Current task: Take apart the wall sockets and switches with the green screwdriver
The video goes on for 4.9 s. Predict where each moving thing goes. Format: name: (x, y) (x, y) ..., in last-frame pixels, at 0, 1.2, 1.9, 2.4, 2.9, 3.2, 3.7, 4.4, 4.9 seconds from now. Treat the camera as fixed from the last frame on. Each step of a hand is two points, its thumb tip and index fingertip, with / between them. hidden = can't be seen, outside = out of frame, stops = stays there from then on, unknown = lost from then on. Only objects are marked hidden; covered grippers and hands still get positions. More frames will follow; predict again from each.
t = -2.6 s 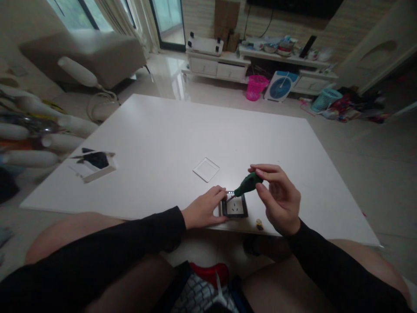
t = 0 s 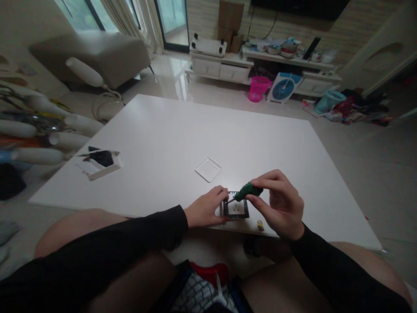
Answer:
green screwdriver: (244, 192) (245, 190) (251, 189) (275, 159) (250, 162) (245, 168) stops
wall socket with back box: hidden (236, 206) (236, 206) (223, 201) stops
white socket faceplate frame: (208, 170) (208, 170) (208, 170) (208, 170) (210, 172) (207, 162) (218, 177) (230, 188) (229, 199)
right hand: (249, 196)/(254, 183) (250, 196)/(252, 181) (251, 194)/(260, 180) (272, 157)/(288, 156) (254, 166)/(262, 164) (250, 177)/(250, 171) (247, 176)/(247, 170) (238, 193)/(235, 182) (234, 211)/(227, 188)

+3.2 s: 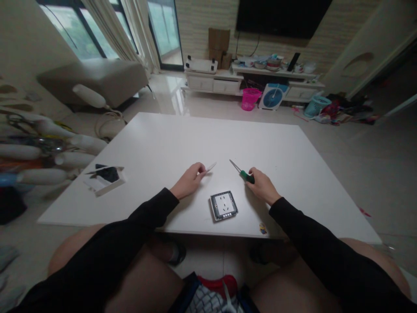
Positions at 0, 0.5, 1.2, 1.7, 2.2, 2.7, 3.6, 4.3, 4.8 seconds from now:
white socket faceplate frame: (207, 170) (218, 183) (230, 191) (230, 200) (227, 203) (227, 202) (227, 203) (222, 209) (223, 210)
left hand: (205, 174)/(205, 176) (212, 177)/(208, 180) (217, 185)/(217, 184) (222, 201)/(215, 189) (220, 222)/(226, 194) (223, 220)/(226, 194) (222, 219)/(223, 200) (221, 228)/(223, 204) (221, 227)/(222, 201)
right hand: (248, 182)/(248, 176) (246, 181)/(245, 176) (238, 197)/(234, 187) (236, 216)/(228, 194) (234, 218)/(222, 197) (233, 218)/(223, 195) (231, 217)/(223, 196) (226, 201)/(228, 203) (226, 200)/(229, 203)

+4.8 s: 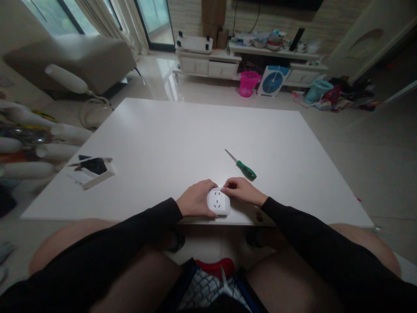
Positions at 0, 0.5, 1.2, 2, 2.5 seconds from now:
wall socket with back box: (218, 202) (218, 202) (218, 202) (217, 200) (282, 156)
white socket faceplate frame: (218, 201) (217, 201) (218, 202) (216, 199) (284, 154)
left hand: (217, 217)/(218, 191) (217, 218)/(220, 191) (218, 217)/(221, 183) (219, 213)/(220, 178) (205, 176)/(201, 167)
right hand: (222, 190)/(225, 193) (221, 190)/(226, 192) (223, 214)/(218, 194) (221, 213)/(216, 191) (287, 169)/(280, 150)

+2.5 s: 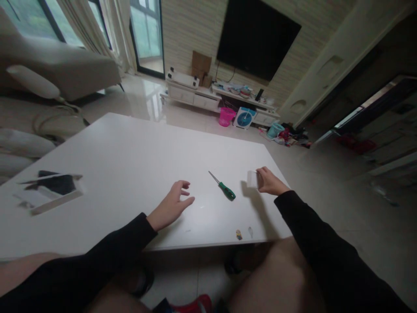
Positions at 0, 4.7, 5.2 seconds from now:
left hand: (194, 196)/(190, 187) (191, 212)/(196, 202) (188, 214)/(187, 208)

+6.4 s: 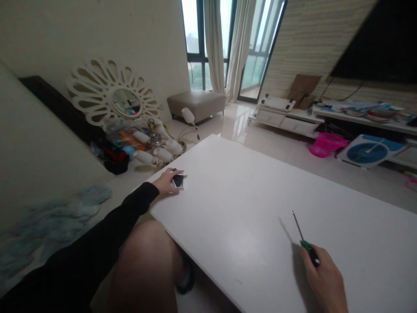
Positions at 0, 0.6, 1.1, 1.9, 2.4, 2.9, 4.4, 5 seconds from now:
green screwdriver: (306, 245) (304, 205) (301, 209) (295, 209) (297, 209) (303, 210) (326, 225) (317, 221)
white switch back box: (177, 183) (258, 197) (272, 204) stops
black switch module: (179, 180) (260, 196) (277, 202) stops
white switch faceplate frame: (180, 175) (263, 190) (276, 195) (281, 193) (283, 191) (288, 195) (299, 205) (298, 204)
left hand: (179, 192)/(182, 172) (257, 207)/(264, 189) (269, 207)/(270, 186) (266, 197)/(269, 192) (265, 199)/(271, 194) (264, 201)/(275, 196) (269, 206)/(270, 196) (269, 206)/(271, 197)
right hand: (301, 250)/(304, 247) (304, 205)/(309, 203) (303, 213)/(299, 205) (286, 208)/(293, 203) (282, 209)/(295, 202) (286, 209)/(304, 204) (314, 216)/(327, 218) (305, 214)/(315, 212)

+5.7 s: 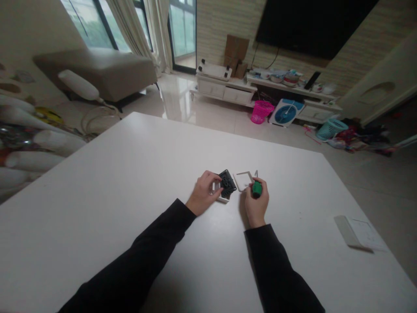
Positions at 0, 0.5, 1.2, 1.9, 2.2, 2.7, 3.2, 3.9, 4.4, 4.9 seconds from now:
green screwdriver: (257, 186) (258, 187) (255, 187) (255, 187) (250, 187) (246, 188) (244, 189) (266, 190) (268, 190) (261, 188)
black switch module: (227, 184) (225, 184) (225, 184) (225, 184) (224, 185) (225, 184) (225, 184) (246, 176) (250, 176) (244, 178)
white switch rocker cover: (216, 186) (213, 185) (192, 177) (195, 177) (188, 178) stops
left hand: (220, 188)/(222, 182) (218, 183)/(218, 185) (190, 167)/(188, 167) (194, 170)/(193, 170) (209, 180)/(212, 176) (211, 184)/(215, 184) (211, 185)/(215, 174) stops
right hand: (248, 188)/(252, 180) (249, 188)/(254, 179) (246, 185)/(250, 179) (244, 186)/(248, 179) (238, 187)/(244, 179) (233, 188)/(240, 180) (233, 189)/(238, 181) (254, 186)/(263, 182) (258, 186)/(265, 182) (252, 186)/(258, 181)

